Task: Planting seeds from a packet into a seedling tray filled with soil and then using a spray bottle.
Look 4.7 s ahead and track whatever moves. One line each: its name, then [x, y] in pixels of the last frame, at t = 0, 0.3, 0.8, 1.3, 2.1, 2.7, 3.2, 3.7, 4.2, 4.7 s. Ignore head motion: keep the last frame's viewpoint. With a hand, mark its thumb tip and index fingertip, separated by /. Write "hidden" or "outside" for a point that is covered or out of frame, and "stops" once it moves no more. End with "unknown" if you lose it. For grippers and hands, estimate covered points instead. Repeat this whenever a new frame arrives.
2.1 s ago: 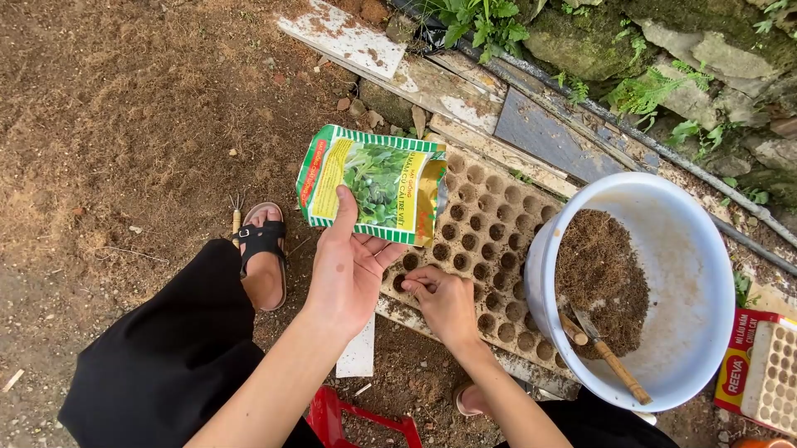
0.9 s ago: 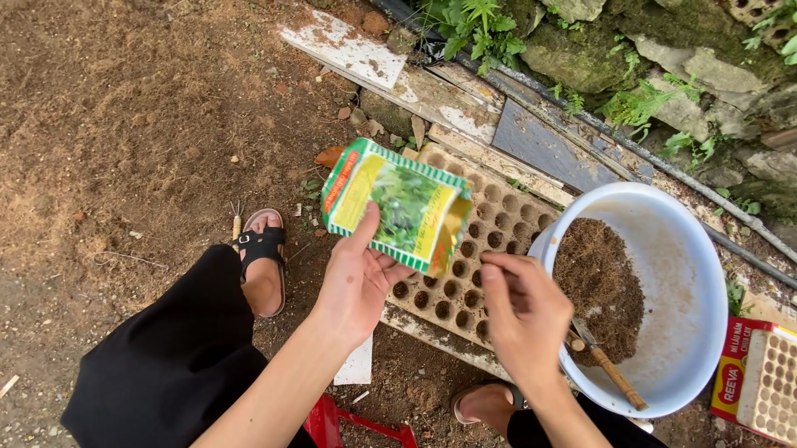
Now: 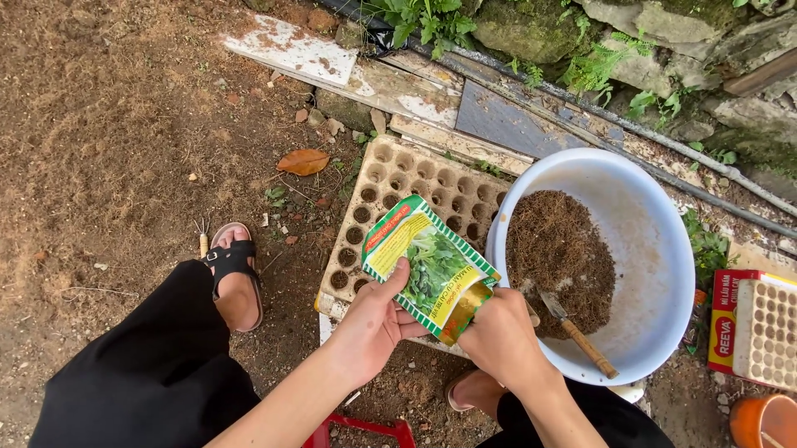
green and yellow seed packet: [428, 269] [418, 265] [333, 195] [297, 169] [299, 174] [427, 249] [443, 258] [354, 190] [315, 170] [377, 204]
left hand: [403, 260]/[404, 284] [393, 257]/[418, 267] [311, 199]/[335, 198] [257, 175]/[306, 182] [258, 179]/[312, 182] [405, 240]/[402, 268] [420, 250]/[432, 261] [329, 193]/[354, 195] [276, 181]/[321, 188] [350, 203]/[371, 217]
right hand: [486, 330]/[495, 335] [479, 313]/[482, 326] [459, 260]/[464, 246] [358, 285]/[351, 281] [374, 246]/[370, 243] [479, 310]/[487, 310] [487, 315]/[483, 314] [475, 256]/[469, 250] [371, 270]/[376, 267] [450, 249]/[442, 232]

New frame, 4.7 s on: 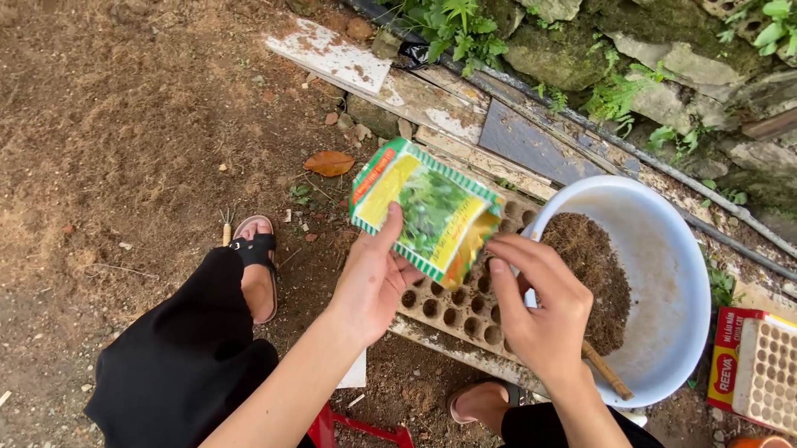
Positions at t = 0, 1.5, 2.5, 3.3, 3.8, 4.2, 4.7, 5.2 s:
green and yellow seed packet: [426, 212] [402, 212] [400, 204] [464, 256] [473, 271] [463, 266] [456, 261] [454, 256]
left hand: [402, 208]/[417, 223] [370, 214]/[402, 222] [366, 215]/[399, 224] [443, 251]/[445, 252] [456, 264]/[458, 274] [448, 260]/[453, 272] [439, 254]/[448, 265] [435, 253]/[445, 261]
right hand: [496, 261]/[488, 245] [502, 272]/[502, 267] [445, 294]/[443, 290] [506, 306]/[507, 330] [504, 339]/[513, 342] [493, 327]/[505, 328] [487, 321]/[497, 327] [488, 323]/[498, 331]

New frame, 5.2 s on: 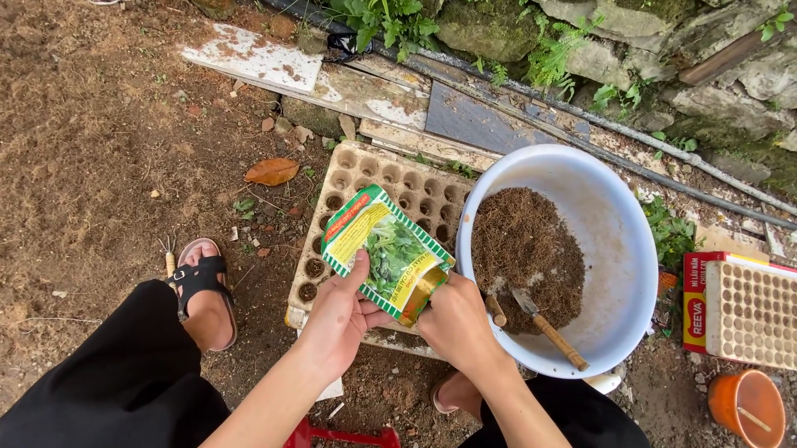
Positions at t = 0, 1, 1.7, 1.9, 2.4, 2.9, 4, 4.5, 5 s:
green and yellow seed packet: [387, 253] [311, 206] [319, 205] [320, 207] [398, 270] [372, 281] [355, 274] [297, 221] [225, 209]
left hand: [364, 254]/[381, 259] [276, 214]/[315, 217] [286, 220]/[325, 227] [288, 224]/[325, 229] [377, 261]/[372, 283] [328, 243]/[366, 240] [306, 231]/[341, 242] [215, 212]/[244, 178] [141, 221]/[157, 184]
right hand: [441, 314]/[451, 321] [397, 291]/[401, 294] [377, 277]/[371, 276] [377, 275]/[373, 271] [444, 324]/[449, 324] [417, 333]/[395, 339] [405, 316]/[408, 326] [355, 228]/[348, 254] [346, 228]/[337, 226]

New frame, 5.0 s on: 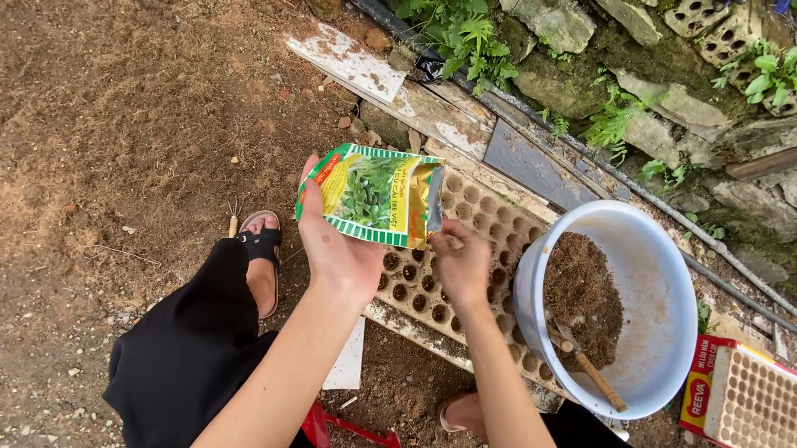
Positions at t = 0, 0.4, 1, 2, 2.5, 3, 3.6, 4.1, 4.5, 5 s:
green and yellow seed packet: [371, 194] [383, 199] [393, 203] [421, 227] [453, 253] [452, 261] [437, 241] [405, 216] stops
left hand: [312, 188]/[320, 160] [321, 186]/[329, 160] [331, 185]/[341, 161] [365, 197]/[406, 175] [395, 202]/[444, 194] [403, 215]/[442, 202] [381, 206]/[418, 191] [333, 206]/[364, 181] [321, 188]/[357, 175] [326, 187]/[363, 176]
right hand: [439, 234]/[430, 231] [419, 244]/[414, 236] [422, 250]/[421, 246] [491, 258]/[480, 242] [495, 324]/[510, 329] [495, 311]/[487, 322] [484, 296]/[478, 307] [501, 213]/[492, 214] [450, 267]/[449, 268] [454, 277]/[447, 275]

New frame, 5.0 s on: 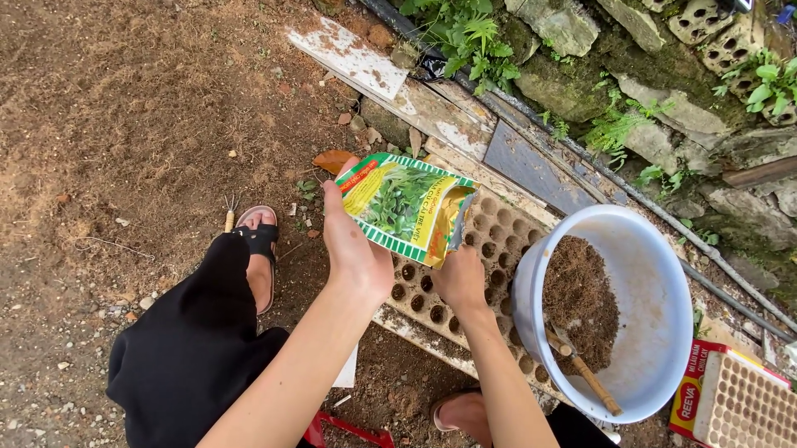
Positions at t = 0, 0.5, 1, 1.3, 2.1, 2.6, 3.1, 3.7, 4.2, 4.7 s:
green and yellow seed packet: [405, 208] [405, 207] [409, 207] [406, 204] [425, 222] [456, 246] [444, 248] [478, 268] [478, 260] [473, 263]
left hand: [322, 180]/[360, 170] [323, 177]/[357, 170] [328, 179]/[362, 169] [325, 175]/[360, 168] [373, 194]/[409, 171] [404, 189]/[438, 194] [394, 196]/[425, 184] [445, 225]/[461, 233] [463, 228]/[454, 197] [455, 231]/[470, 235]
right hand: [448, 275]/[442, 273] [439, 253]/[443, 241] [432, 243]/[457, 217] [439, 240]/[459, 227] [466, 244]/[457, 254] [505, 295]/[509, 268] [489, 311]/[495, 311] [472, 297]/[465, 278] [485, 294]/[482, 270] [480, 300]/[478, 268]

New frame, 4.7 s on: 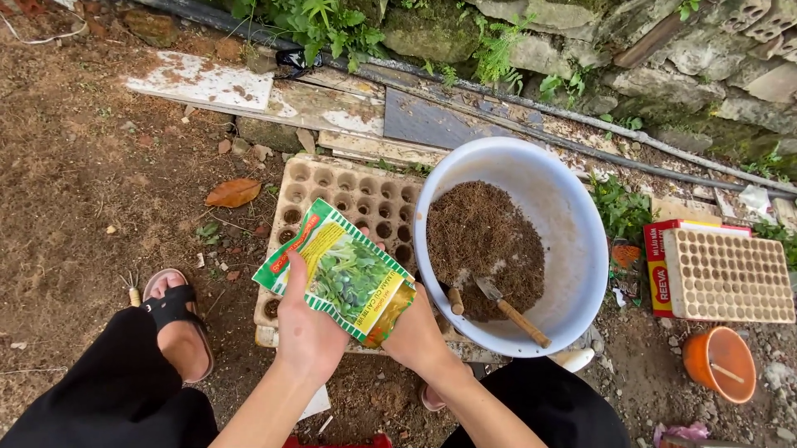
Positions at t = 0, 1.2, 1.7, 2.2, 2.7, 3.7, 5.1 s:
green and yellow seed packet: [340, 271] [247, 243] [240, 237] [246, 243] [284, 255] [357, 282] [236, 230]
left hand: [293, 252]/[336, 240] [184, 239]/[230, 207] [169, 240]/[224, 206] [187, 240]/[237, 208] [246, 238]/[292, 219] [327, 259]/[331, 280] [174, 231]/[216, 194]
right hand: [372, 302]/[359, 270] [361, 268]/[359, 274] [335, 266]/[337, 269] [346, 273]/[346, 271] [371, 296]/[359, 277] [380, 315]/[365, 290] [356, 281]/[354, 278]

